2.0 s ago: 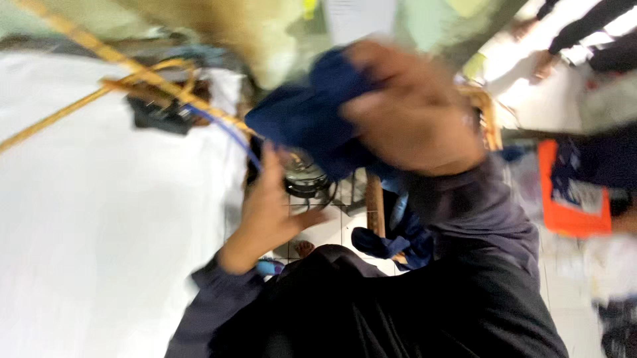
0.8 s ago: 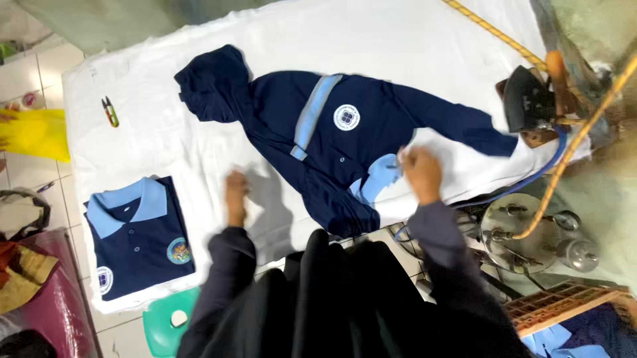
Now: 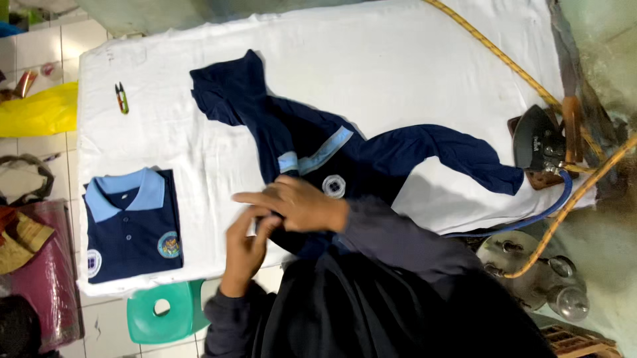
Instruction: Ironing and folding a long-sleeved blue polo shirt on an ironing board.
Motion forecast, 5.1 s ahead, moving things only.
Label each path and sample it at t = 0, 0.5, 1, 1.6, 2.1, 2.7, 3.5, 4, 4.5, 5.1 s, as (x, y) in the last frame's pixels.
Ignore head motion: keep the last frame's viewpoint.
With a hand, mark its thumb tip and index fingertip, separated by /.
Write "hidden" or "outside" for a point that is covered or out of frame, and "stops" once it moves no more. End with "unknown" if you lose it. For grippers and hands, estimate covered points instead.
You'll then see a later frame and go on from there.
navy long-sleeved polo shirt: (314, 159) (248, 102) (362, 167) (352, 193) (333, 119) (328, 114) (339, 154) (343, 171) stops
left hand: (269, 219)/(266, 212) (335, 192)/(321, 177) (219, 128)/(218, 132) (260, 180)/(250, 172) (210, 92)/(185, 77) (264, 191)/(260, 195) (261, 262)/(256, 265) (232, 207)/(228, 204) (257, 147)/(250, 154) (285, 160)/(274, 144)
right hand: (274, 224)/(243, 192) (277, 44)/(270, 14) (512, 130)/(511, 125) (415, 145)/(428, 127) (476, 55)/(483, 50) (384, 176)/(388, 183) (434, 247)/(438, 243) (459, 181)/(458, 192) (428, 136)/(436, 141) (407, 151)/(410, 132)

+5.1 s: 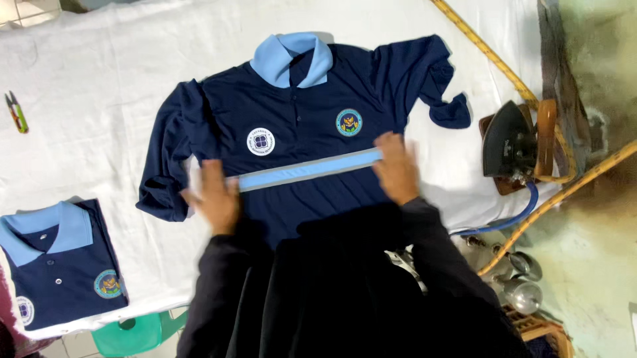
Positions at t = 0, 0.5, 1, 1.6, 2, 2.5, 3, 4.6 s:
steam iron with wooden handle: (516, 141) (516, 141) (516, 141) (511, 136) (419, 163) (389, 164) (331, 173) (427, 167)
left hand: (234, 178)/(219, 160) (249, 173)/(228, 148) (375, 197)/(375, 158) (375, 195)/(374, 157) (374, 195)/(374, 156) (231, 184)/(207, 187) (215, 180)/(199, 183) (200, 179)/(193, 173)
right hand: (375, 159)/(378, 137) (376, 164)/(385, 136) (393, 159)/(399, 133) (516, 143)/(548, 120) (438, 166)/(433, 138) (400, 166)/(394, 155) (340, 176)/(331, 167) (440, 178)/(448, 164)

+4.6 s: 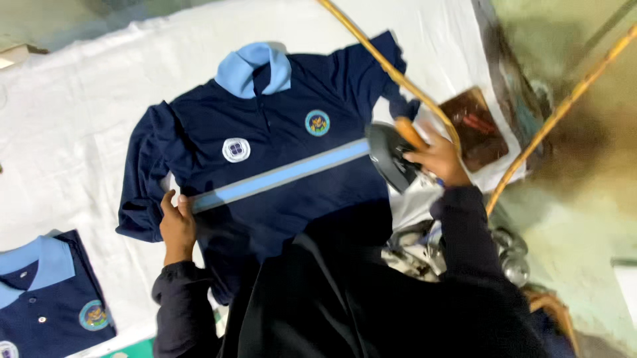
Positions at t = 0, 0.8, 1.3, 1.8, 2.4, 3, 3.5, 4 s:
navy long-sleeved polo shirt: (282, 179) (286, 171) (298, 195) (295, 215) (300, 208) (298, 212) (298, 214) (300, 209)
steam iron with wooden handle: (396, 154) (482, 133) stops
left hand: (181, 195)/(174, 192) (168, 159)/(154, 161) (186, 245)/(166, 244) (214, 173)/(219, 178) (252, 174)/(240, 176) (230, 172)/(234, 161) (223, 175)/(227, 164) (230, 171)/(232, 165)
right hand: (409, 162)/(414, 147) (474, 129)/(491, 118) (386, 202)/(401, 204) (264, 175)/(267, 164) (244, 215)/(247, 217) (273, 147)/(263, 137) (256, 191)/(256, 183) (259, 187)/(257, 177)

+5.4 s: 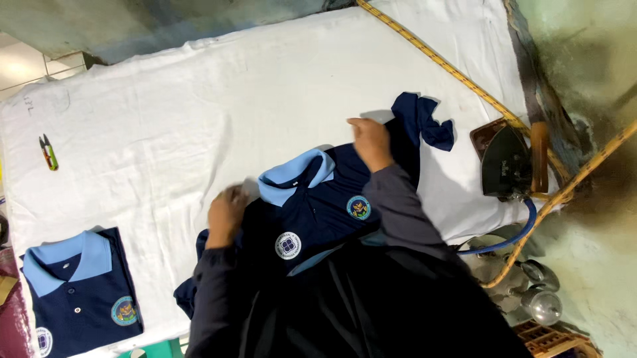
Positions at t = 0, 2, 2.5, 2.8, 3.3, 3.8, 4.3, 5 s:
navy long-sleeved polo shirt: (323, 224) (449, 108) (327, 164) (310, 168) (298, 158) (302, 168) (308, 167) (306, 165)
left hand: (249, 191)/(242, 188) outside (165, 99)/(168, 96) (159, 137)/(158, 119) (293, 274)/(292, 261) (198, 352)/(205, 349) (223, 330)/(203, 318) (223, 351)/(214, 356)
right hand: (349, 133)/(343, 128) outside (229, 279)/(229, 277) (211, 270)/(204, 256) (456, 214)/(464, 210) (456, 222)/(466, 233) (455, 216)/(471, 206) (423, 208)/(436, 186)

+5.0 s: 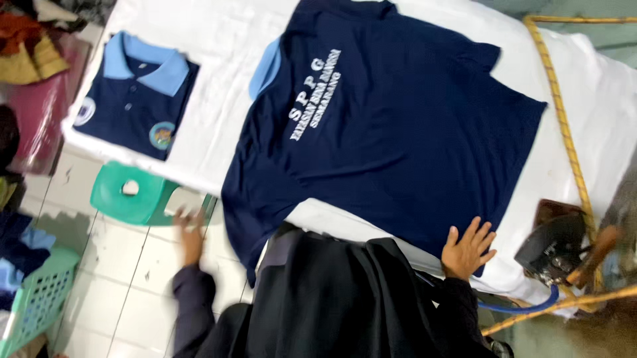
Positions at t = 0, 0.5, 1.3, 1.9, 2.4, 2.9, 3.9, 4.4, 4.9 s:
navy long-sleeved polo shirt: (378, 129) (384, 134) (382, 124) (378, 117) (378, 117) (377, 108) (368, 119) (393, 97) (391, 106)
left hand: (208, 227)/(197, 226) (193, 187)/(184, 179) (240, 57)/(243, 63) (243, 75)/(234, 49) (270, 31)/(265, 34) (299, 22)/(294, 16) (309, 9)/(299, 1) (358, 32)/(356, 19) (346, 76)/(348, 46)
right hand: (452, 227)/(477, 218) (454, 227)/(479, 218) (440, 192)/(461, 179) (440, 189)/(459, 178) (473, 140)/(472, 141) (447, 21)/(451, 19) (528, 105)/(535, 113) (528, 85)/(540, 85) (491, 128)/(517, 114)

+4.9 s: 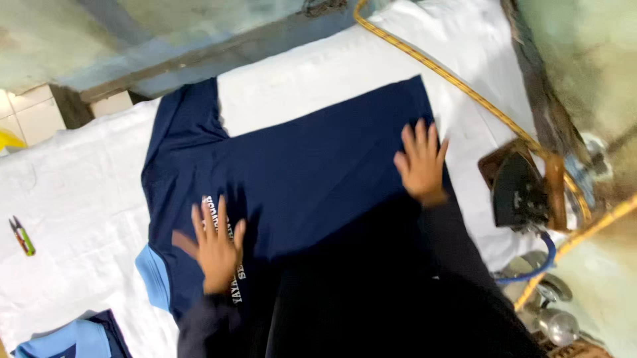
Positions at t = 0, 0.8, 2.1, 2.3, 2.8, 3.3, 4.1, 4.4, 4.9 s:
navy long-sleeved polo shirt: (304, 209) (298, 217) (322, 200) (316, 204) (306, 218) (306, 218) (299, 210) (302, 220) (297, 190)
left hand: (244, 221)/(223, 198) (328, 322)/(327, 314) (151, 191)/(156, 199) (151, 183)/(151, 189) (164, 264)/(139, 259) (190, 356)/outside outside outside (152, 282)/(155, 273)
right hand: (399, 152)/(410, 127) (468, 261)/(476, 261) (436, 242)/(452, 219) (435, 241)/(451, 218) (432, 242)/(448, 219) (454, 244)/(462, 227) (462, 250)/(474, 240) (476, 268)/(480, 243) (455, 179)/(449, 172)

